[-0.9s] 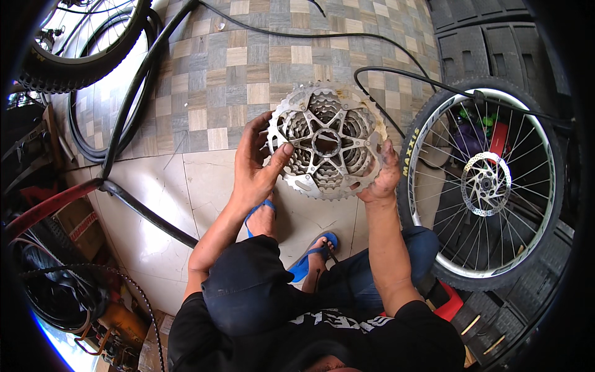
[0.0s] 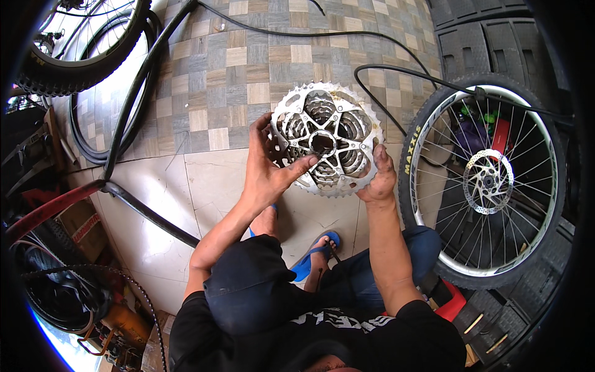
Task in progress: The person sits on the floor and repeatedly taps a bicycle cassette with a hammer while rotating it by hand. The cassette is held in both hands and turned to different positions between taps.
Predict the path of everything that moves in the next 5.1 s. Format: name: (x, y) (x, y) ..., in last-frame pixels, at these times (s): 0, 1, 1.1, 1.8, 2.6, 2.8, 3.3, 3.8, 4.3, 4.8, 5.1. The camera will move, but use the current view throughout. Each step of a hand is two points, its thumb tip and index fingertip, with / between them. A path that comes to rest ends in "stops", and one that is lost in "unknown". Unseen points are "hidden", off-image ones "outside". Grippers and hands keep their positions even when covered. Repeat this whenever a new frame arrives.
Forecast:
metal bicycle cassette: (324, 140) (324, 144) (326, 141) (289, 128) (286, 130) (287, 130) (288, 134) (284, 129) (277, 127) stops
left hand: (316, 158)/(274, 113) (305, 152)/(269, 115) (322, 187)/(298, 122) (236, 127)/(267, 112) (235, 127)/(259, 110) (238, 126)/(261, 111) (242, 124)/(262, 112) (242, 124)/(258, 108) (233, 128)/(253, 111) (234, 128)/(252, 115) (233, 129)/(254, 120)
right hand: (358, 153)/(357, 127) (363, 148)/(352, 129) (379, 135)/(349, 120) (297, 158)/(318, 110) (290, 161)/(296, 111) (288, 161)/(295, 112) (289, 161)/(294, 115) (289, 155)/(298, 109) (287, 149)/(305, 117) stops

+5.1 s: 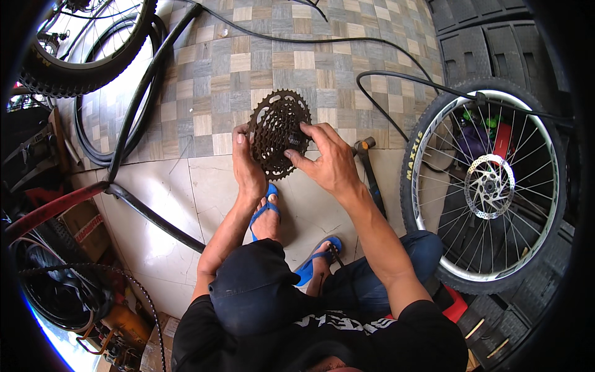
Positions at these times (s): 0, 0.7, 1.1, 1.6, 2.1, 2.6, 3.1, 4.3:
metal bicycle cassette: (281, 134) (284, 137) (285, 140) (288, 143) (286, 141) (271, 140) (277, 142) (231, 133)
left hand: (236, 134)/(257, 125) (239, 135)/(261, 124) (240, 133)/(261, 120) (244, 131)/(266, 121) (240, 131)/(266, 121) (216, 134)/(247, 124) (227, 134)/(255, 124) (187, 137)/(209, 123)
right hand: (289, 153)/(305, 126) (285, 165)/(294, 117) (287, 169)/(290, 122) (289, 169)/(294, 123) (291, 167)/(302, 118) (313, 161)/(333, 121) (294, 162)/(310, 133) (311, 144)/(323, 118)

